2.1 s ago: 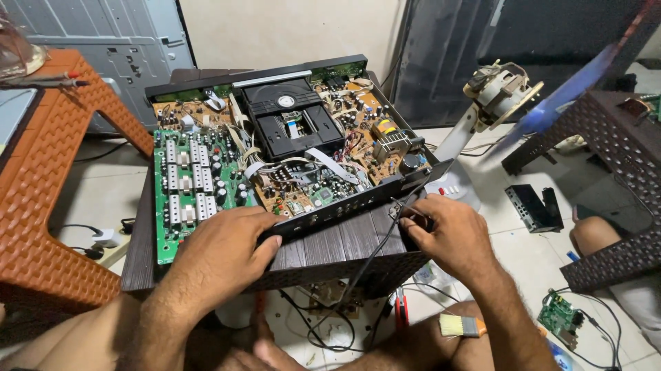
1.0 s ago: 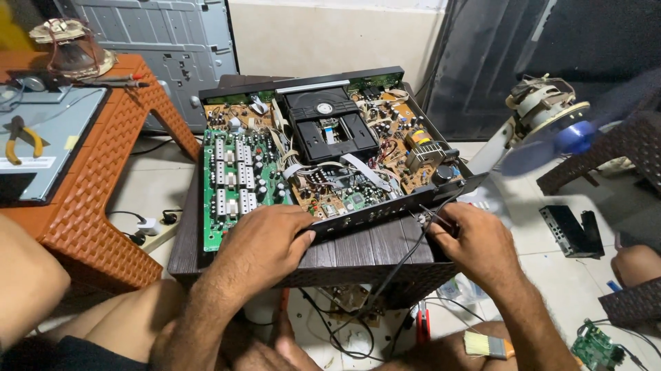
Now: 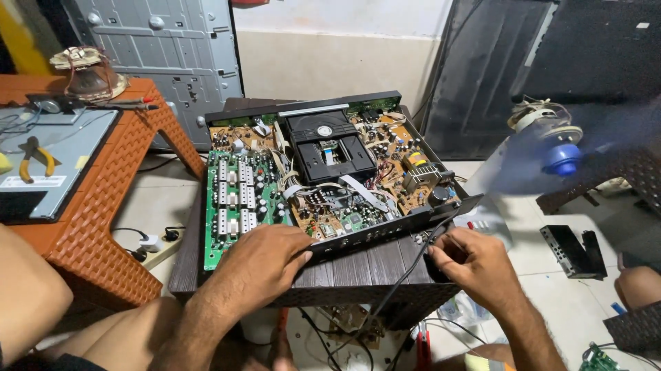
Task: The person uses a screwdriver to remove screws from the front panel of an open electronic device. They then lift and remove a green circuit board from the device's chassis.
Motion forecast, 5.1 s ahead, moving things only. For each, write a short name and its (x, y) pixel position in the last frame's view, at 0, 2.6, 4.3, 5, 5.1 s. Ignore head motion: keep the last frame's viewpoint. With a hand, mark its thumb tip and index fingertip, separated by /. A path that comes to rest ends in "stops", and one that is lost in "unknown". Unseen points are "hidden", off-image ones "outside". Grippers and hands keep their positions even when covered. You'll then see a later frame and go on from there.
yellow and black screwdriver: (442, 247) (359, 367) (359, 355) (358, 329) (357, 328)
left hand: (312, 256)/(307, 257) (304, 296)/(312, 294) (318, 287)/(333, 289) (298, 239)/(301, 221) (308, 239)/(306, 219)
right hand: (434, 251)/(444, 259) outside/(362, 359) outside/(365, 359) (361, 354)/(361, 327) (358, 353)/(360, 326)

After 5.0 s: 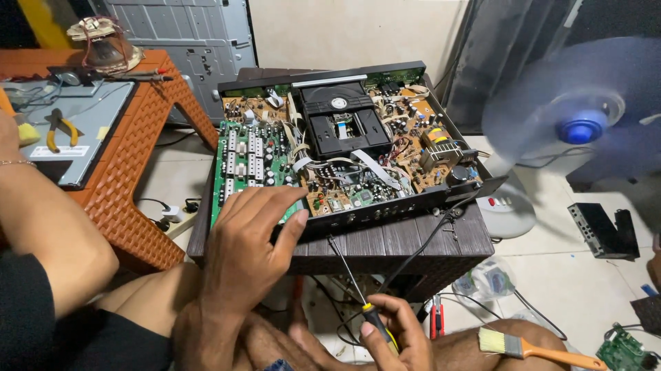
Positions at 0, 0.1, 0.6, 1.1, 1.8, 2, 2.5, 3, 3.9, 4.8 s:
left hand: (303, 213)/(306, 194) (313, 213)/(313, 193) (321, 218)/(319, 209) (311, 202)/(307, 193) (320, 183)/(308, 174) (320, 185)/(307, 180) (320, 185)/(307, 183) (318, 184)/(310, 199) (335, 201)/(310, 173) (332, 201)/(308, 170)
right hand: (367, 326)/(368, 301) (365, 326)/(367, 300) (364, 323)/(366, 298) (364, 321)/(364, 297) (363, 320)/(360, 297) (363, 319)/(353, 297) (367, 318)/(357, 298) (370, 315)/(360, 294) (369, 313)/(358, 294) (360, 318)/(360, 296)

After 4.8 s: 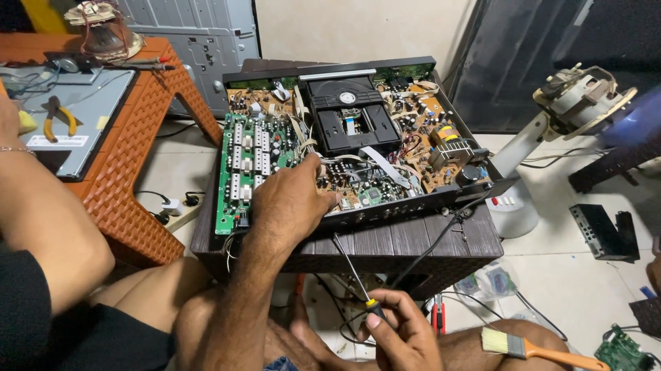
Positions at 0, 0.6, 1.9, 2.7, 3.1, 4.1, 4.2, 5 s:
yellow and black screwdriver: (369, 300) (373, 300) (361, 303) (367, 300) (361, 304) (350, 306) stops
right hand: (369, 317)/(368, 295) (376, 312)/(369, 292) (366, 317)/(361, 301) (362, 318)/(373, 301) (350, 320)/(368, 301) (345, 316)/(342, 303) (341, 312)/(348, 308) (359, 298)/(337, 300)

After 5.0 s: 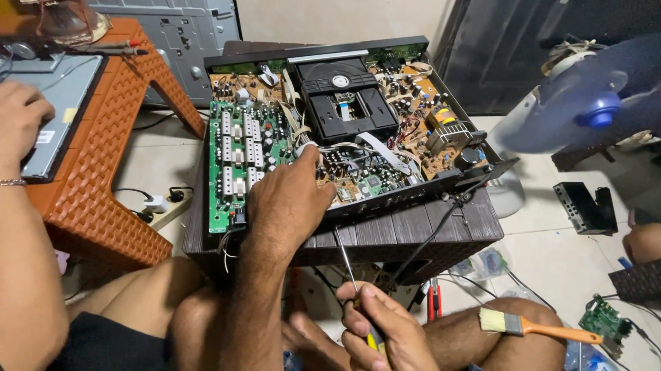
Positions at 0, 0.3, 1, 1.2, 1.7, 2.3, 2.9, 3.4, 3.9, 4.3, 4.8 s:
yellow and black screwdriver: (359, 299) (360, 301) (360, 301) (357, 300) (356, 297) (409, 301) (417, 287) (392, 201) (394, 199) (394, 199) (354, 229)
left hand: (333, 186)/(317, 167) (337, 185)/(317, 167) (332, 184)/(317, 167) (332, 186)/(318, 163) (345, 184)/(295, 139) (332, 188)/(314, 173) (335, 194)/(318, 170) (334, 192)/(314, 163) (337, 200)/(317, 171) (338, 197)/(319, 169) (340, 172)/(317, 171)
right hand: (364, 291)/(341, 294) (359, 292)/(345, 286) (363, 290)/(337, 279) (359, 294)/(342, 286) (356, 299)/(344, 291) (404, 309)/(393, 295) (399, 302)/(400, 285) (379, 208)/(378, 185) (379, 203)/(378, 186) (379, 203)/(378, 187) (345, 236)/(354, 231)

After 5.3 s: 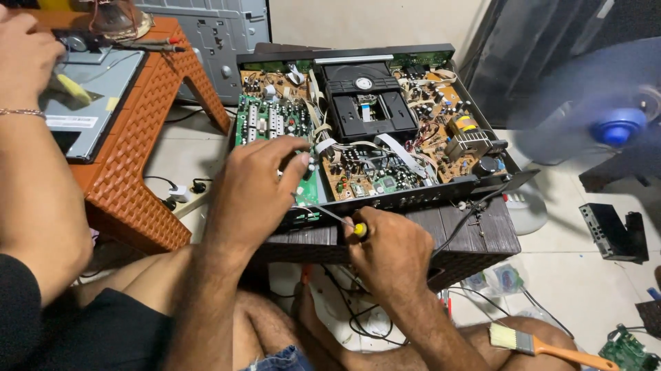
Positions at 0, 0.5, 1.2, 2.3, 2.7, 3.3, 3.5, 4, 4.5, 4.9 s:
yellow and black screwdriver: (355, 227) (351, 227) (350, 225) (365, 164) (319, 145) (319, 158) (319, 158) (318, 158) (319, 157) (330, 150)
green circuit board with white heat sinks: (277, 142) (277, 142) (277, 142) (275, 153) (272, 154) (277, 157) (276, 156) (273, 156) stops
left hand: (302, 157)/(313, 150) (255, 169)/(249, 158) (257, 163)/(240, 163) (257, 167)/(249, 177) (262, 169)/(248, 179) (240, 87)/(238, 114) (244, 88)/(234, 111) (251, 79)/(251, 79) (227, 111)/(224, 100) (229, 153)/(237, 131)
right hand: (352, 233)/(359, 233) (347, 221)/(363, 235) (349, 222)/(359, 233) (351, 167)/(355, 164) (305, 155)/(311, 140) (314, 169)/(311, 154) (314, 166)/(310, 150) (315, 168)/(309, 153) (312, 168)/(311, 151) (316, 159)/(318, 142)

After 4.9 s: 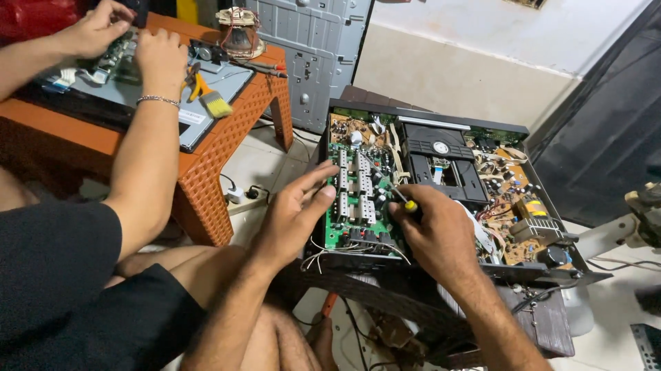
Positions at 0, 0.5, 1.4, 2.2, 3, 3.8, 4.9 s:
yellow and black screwdriver: (408, 204) (425, 198) (417, 200) (416, 201) (516, 196) (522, 209) (562, 271)
green circuit board with white heat sinks: (362, 198) (370, 188) (369, 196) (369, 200) (416, 162) (436, 167) (408, 183)
left hand: (334, 190)/(339, 169) (348, 242)/(339, 211) (344, 251)/(342, 244) (363, 245)/(367, 235) (415, 175)/(417, 174) (371, 165)/(377, 160) (379, 195)/(367, 140)
right hand: (394, 209)/(397, 193) (405, 201)/(406, 187) (401, 201)/(410, 186) (401, 205)/(406, 190) (491, 187)/(478, 173) (502, 189)/(502, 185) (541, 280)/(548, 261)

